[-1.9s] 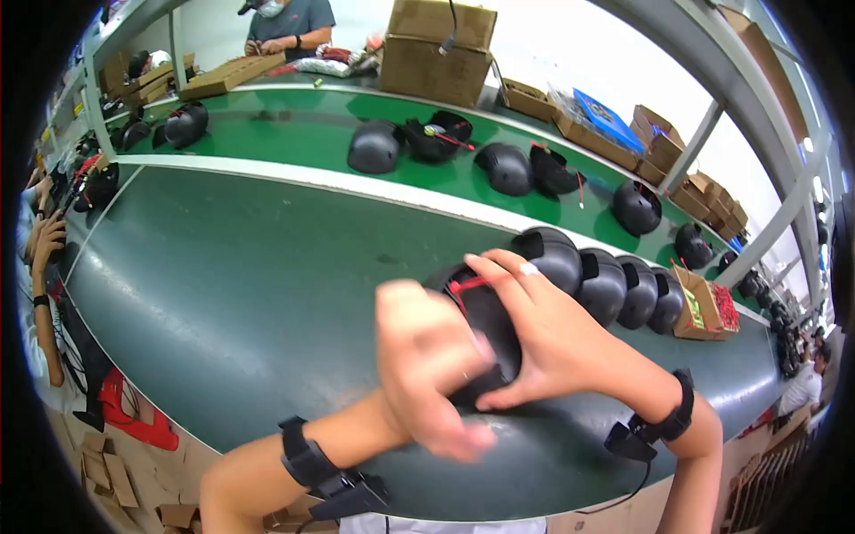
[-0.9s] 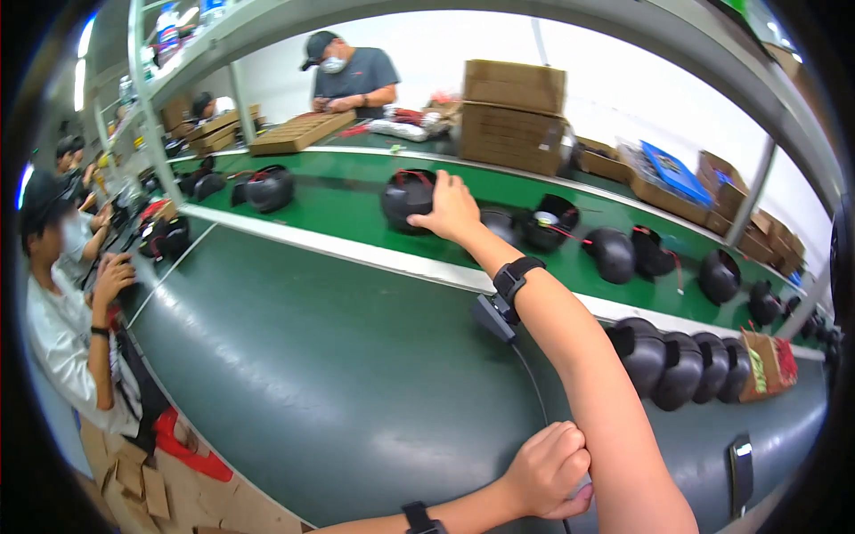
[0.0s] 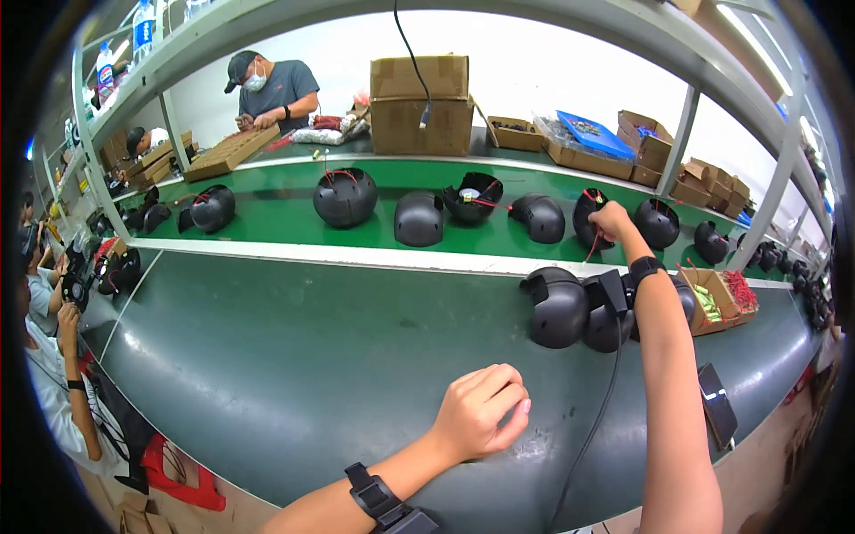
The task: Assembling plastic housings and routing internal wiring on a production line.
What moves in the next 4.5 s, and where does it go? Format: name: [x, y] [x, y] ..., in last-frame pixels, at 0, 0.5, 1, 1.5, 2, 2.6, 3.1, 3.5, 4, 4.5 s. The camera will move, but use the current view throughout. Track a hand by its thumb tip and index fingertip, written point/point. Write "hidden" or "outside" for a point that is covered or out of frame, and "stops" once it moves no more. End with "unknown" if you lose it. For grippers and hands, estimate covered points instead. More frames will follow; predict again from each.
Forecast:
black half shell with wires: [593, 220] [574, 264] [516, 442] [491, 449] [466, 441] [441, 436] [423, 440] [396, 440] [387, 443] [376, 442]
left hand: [521, 400]/[522, 401] [504, 418]/[512, 393] [524, 450]/[530, 426] [499, 435]/[496, 430] [458, 424]/[474, 417] [424, 423]/[457, 415] [405, 429]/[449, 416] [376, 426]/[423, 413] [363, 425]/[412, 416] [350, 426]/[389, 431]
right hand: [590, 219]/[597, 226] [597, 249]/[596, 260] [548, 435]/[539, 445] [530, 446]/[537, 434] [497, 453]/[504, 362] [500, 407]/[506, 385] [460, 377]/[461, 348] [437, 394]/[414, 365] [421, 406]/[407, 368] [542, 178]/[561, 156]

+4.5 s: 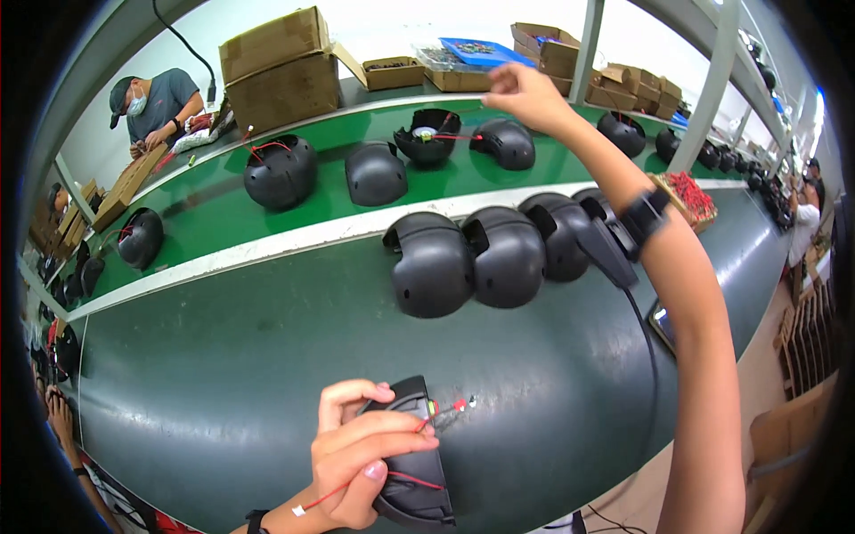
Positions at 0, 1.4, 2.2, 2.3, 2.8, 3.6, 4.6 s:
black half shell with wires: [407, 454] [235, 493] [260, 468] [266, 468] [276, 463] [257, 457] [199, 313]
plain black half shell: [505, 143] [440, 462] [397, 468] [396, 466] [391, 464] [327, 466] [255, 281]
left hand: [390, 463]/[429, 443] [324, 460]/[376, 442] [315, 464]/[365, 429] [315, 462]/[362, 430] [316, 463]/[364, 427] [315, 502]/[316, 365] [185, 343]/[204, 316]
right hand: [485, 107]/[497, 82] [502, 474]/[456, 448] [406, 443]/[377, 381] [405, 439]/[377, 371] [408, 420]/[376, 368] [434, 519]/[373, 421] [296, 326]/[227, 273]

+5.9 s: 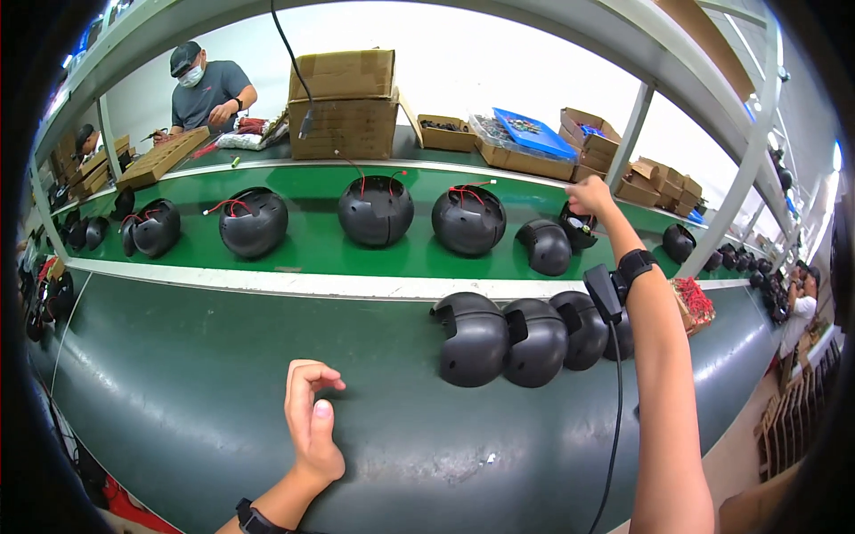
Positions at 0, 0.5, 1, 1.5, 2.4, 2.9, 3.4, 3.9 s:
black half shell with wires: [578, 227] [589, 229] [604, 216] [437, 462] [360, 442] [368, 452] [375, 471] [369, 478]
plain black half shell: [545, 247] [545, 247] [545, 247] [545, 247] [566, 251] [589, 233] [526, 488] [524, 418]
left hand: [330, 399]/[339, 377] [356, 409]/[351, 391] [358, 401]/[354, 386] [428, 508]/[386, 445] [354, 449]/[350, 375] [364, 465]/[367, 390] [349, 481]/[377, 414] outside/[357, 480]
right hand: [570, 185]/[579, 192] [574, 232]/[576, 240] [618, 205]/[614, 210] [449, 389]/[439, 416] [553, 254]/[592, 221] [583, 225]/[620, 209] [584, 491]/[560, 457] [560, 445]/[549, 411]

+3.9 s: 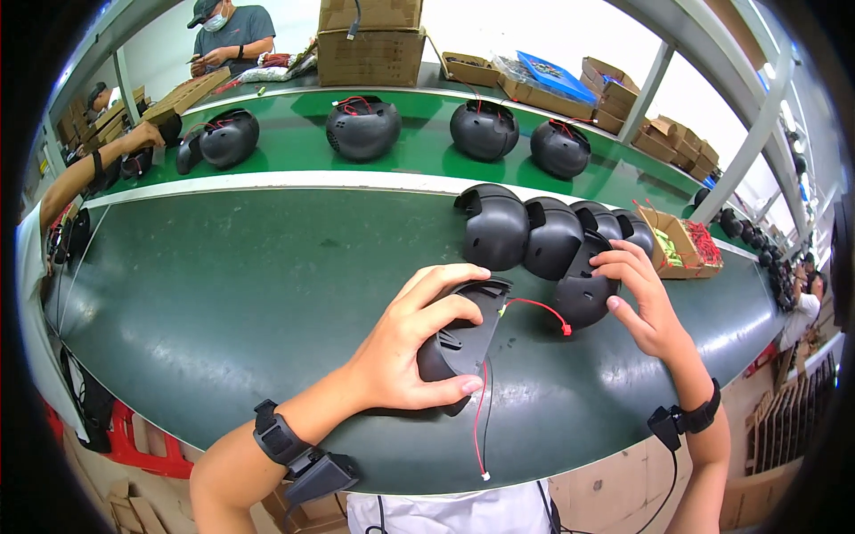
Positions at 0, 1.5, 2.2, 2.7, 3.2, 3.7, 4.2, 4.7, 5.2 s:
black half shell with wires: [461, 344] [435, 359] [400, 356] [407, 407] [404, 411] [399, 405] [391, 395] stops
plain black half shell: [585, 283] [547, 284] [547, 284] [547, 284] [547, 284] [547, 284] [547, 284] [532, 294] [479, 376]
left hand: [477, 386]/[478, 322] [441, 381]/[450, 335] [389, 364]/[410, 365] [404, 444]/[425, 425] [385, 421]/[424, 426] [391, 427]/[431, 424] [375, 414]/[392, 420] unknown
right hand: [611, 309]/[603, 278] [440, 381]/[434, 357] [487, 350]/[485, 333] [443, 437]/[433, 424] [453, 389]/[416, 329] [438, 381]/[411, 322] [516, 313]/[540, 253] [498, 348]/[545, 346] [495, 381]/[489, 294]

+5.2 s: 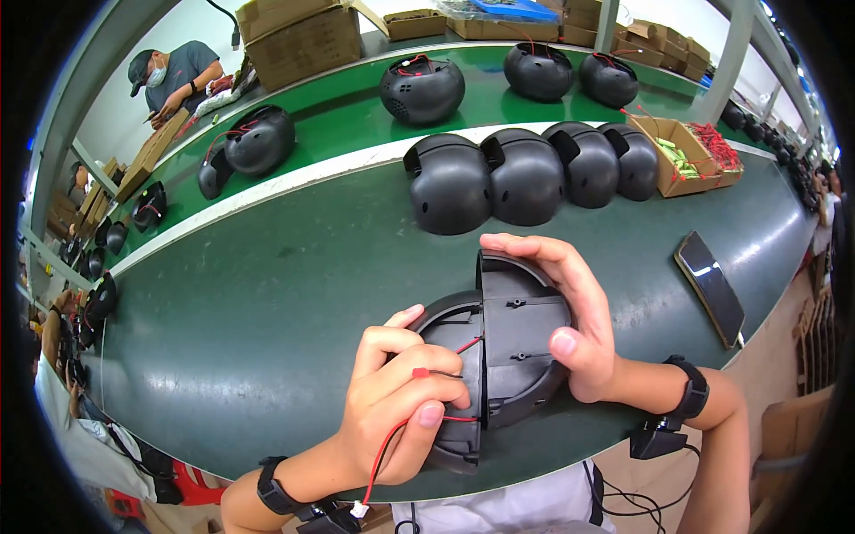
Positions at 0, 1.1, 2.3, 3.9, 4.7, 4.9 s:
black half shell with wires: [445, 378] [450, 384] [447, 388] [219, 250] [232, 157] [236, 152]
plain black half shell: [524, 340] [529, 391] [526, 391] [277, 211] [271, 128] [276, 121]
left hand: [448, 401]/[458, 404] [458, 430]/[459, 418] [451, 433]/[459, 425] [414, 350]/[379, 326] [430, 360]/[379, 310] [430, 355]/[379, 303]
right hand: [541, 342]/[514, 252] [511, 349]/[489, 302] [498, 339]/[444, 311] [277, 263]/[232, 167] [242, 162]/[247, 97] [243, 145]/[262, 85]

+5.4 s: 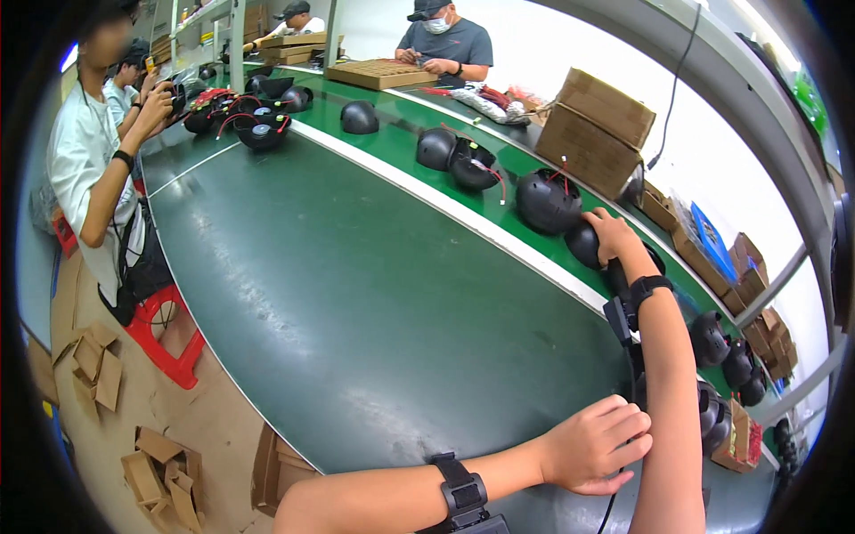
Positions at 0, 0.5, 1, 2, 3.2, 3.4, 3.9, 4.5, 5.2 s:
plain black half shell: [586, 242] [611, 251] [575, 340] stops
black half shell with wires: [474, 166] [474, 166] [474, 166] [523, 210] [608, 478] [603, 479] [611, 484] [609, 494] [609, 493]
left hand: [621, 476]/[646, 442] [622, 477]/[640, 449] [617, 475]/[607, 461] [602, 447]/[595, 441] [607, 499]/[620, 474] [611, 506]/[624, 484] [639, 487]/[613, 490] [649, 491]/[610, 498] [650, 492]/[610, 503]
right hand: [603, 266]/[587, 219] [620, 282]/[607, 222] [531, 221]/[533, 201] [530, 201]/[534, 205] [632, 494]/[641, 483] [639, 497]/[640, 495] [666, 460]/[670, 436] [626, 491]/[635, 488] [640, 467]/[631, 438]

